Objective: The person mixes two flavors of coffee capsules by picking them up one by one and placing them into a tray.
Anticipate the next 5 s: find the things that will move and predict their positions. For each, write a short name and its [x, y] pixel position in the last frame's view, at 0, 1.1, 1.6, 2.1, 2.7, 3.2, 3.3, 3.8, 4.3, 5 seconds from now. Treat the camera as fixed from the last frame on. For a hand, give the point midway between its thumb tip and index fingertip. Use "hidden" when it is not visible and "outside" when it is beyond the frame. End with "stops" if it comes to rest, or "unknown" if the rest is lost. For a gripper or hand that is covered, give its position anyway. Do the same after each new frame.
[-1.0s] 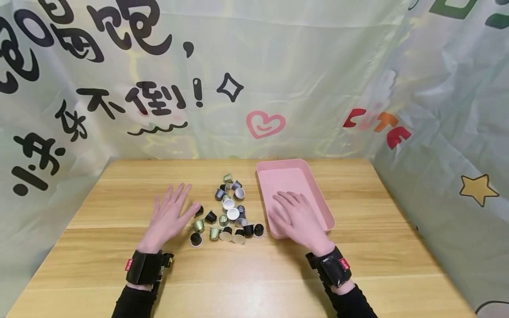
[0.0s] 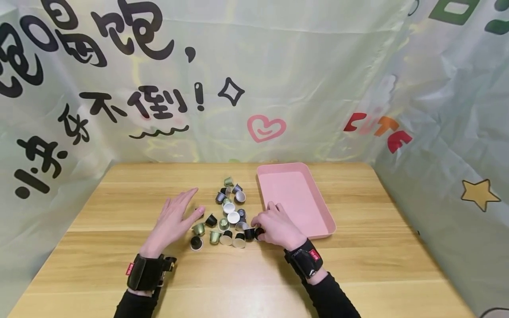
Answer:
black coffee capsule: [259, 232] [265, 207] [283, 197] [287, 200] [280, 202] stops
right hand: [259, 236] [266, 211] [284, 199] [289, 202] [295, 189] stops

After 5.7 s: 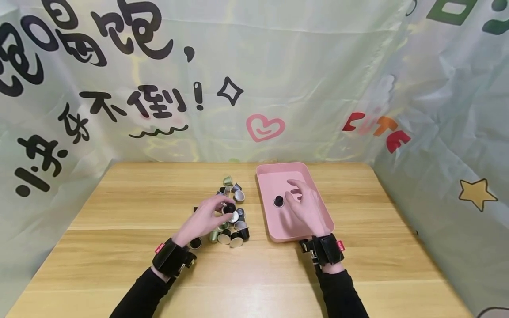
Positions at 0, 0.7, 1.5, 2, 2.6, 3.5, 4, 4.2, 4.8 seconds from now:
black coffee capsule: [229, 208] [254, 189] [268, 196] stops
left hand: [237, 211] [263, 191] [267, 185] [247, 184] [212, 202] [207, 223] [208, 216] stops
right hand: [292, 188] [291, 188] [292, 187] [290, 187] [281, 191] [284, 191] [253, 221] [250, 230] [246, 239]

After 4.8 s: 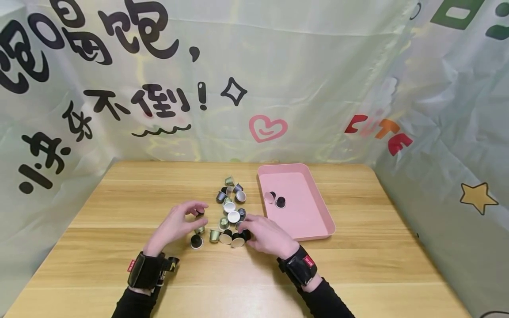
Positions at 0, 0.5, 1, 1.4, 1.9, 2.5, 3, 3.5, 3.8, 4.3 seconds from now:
black coffee capsule: [247, 235] [245, 236] [246, 234] [254, 213] [271, 179] [276, 174] [274, 179] [276, 180] stops
right hand: [248, 239] [249, 241] [250, 237] [254, 216] [270, 183] [279, 178] [278, 183] [279, 183] [281, 176] [287, 182]

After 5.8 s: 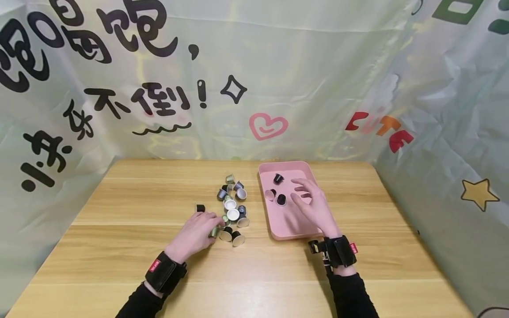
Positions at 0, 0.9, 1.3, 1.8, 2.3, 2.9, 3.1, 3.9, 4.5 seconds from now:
green coffee capsule: [215, 231] hidden hidden hidden hidden [287, 232] stops
left hand: [222, 235] [228, 223] [245, 223] [265, 220] [277, 222] [264, 221] [245, 216] [223, 207] [222, 207]
right hand: [296, 189] [300, 188] [302, 188] [301, 189] [299, 189] [299, 190] [297, 191] [269, 206] [247, 225]

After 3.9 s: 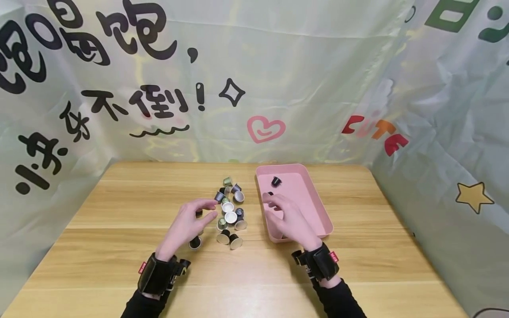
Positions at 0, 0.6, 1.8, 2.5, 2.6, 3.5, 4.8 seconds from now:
blue-grey coffee capsule: [241, 225] [241, 225] [240, 227] [243, 231] [243, 231] [248, 233] [285, 183]
right hand: [268, 208] [245, 228] [244, 233] [246, 242] [246, 242] [247, 236] [284, 187]

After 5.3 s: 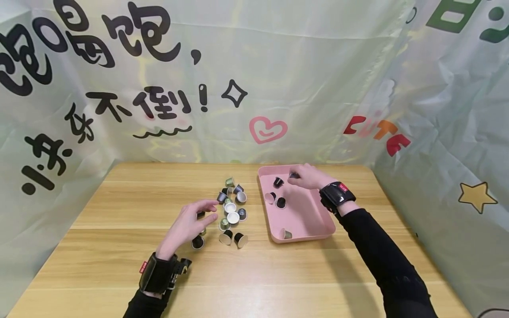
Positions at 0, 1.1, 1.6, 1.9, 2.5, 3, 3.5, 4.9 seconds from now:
blue-grey coffee capsule: [295, 176] [301, 189] stops
left hand: [221, 210] [216, 210] [211, 212] [210, 219] [235, 226] [252, 241] [249, 244] [242, 247]
right hand: [295, 181] [299, 177] [299, 182] [300, 189] [300, 192] [301, 193] [299, 194] [322, 199]

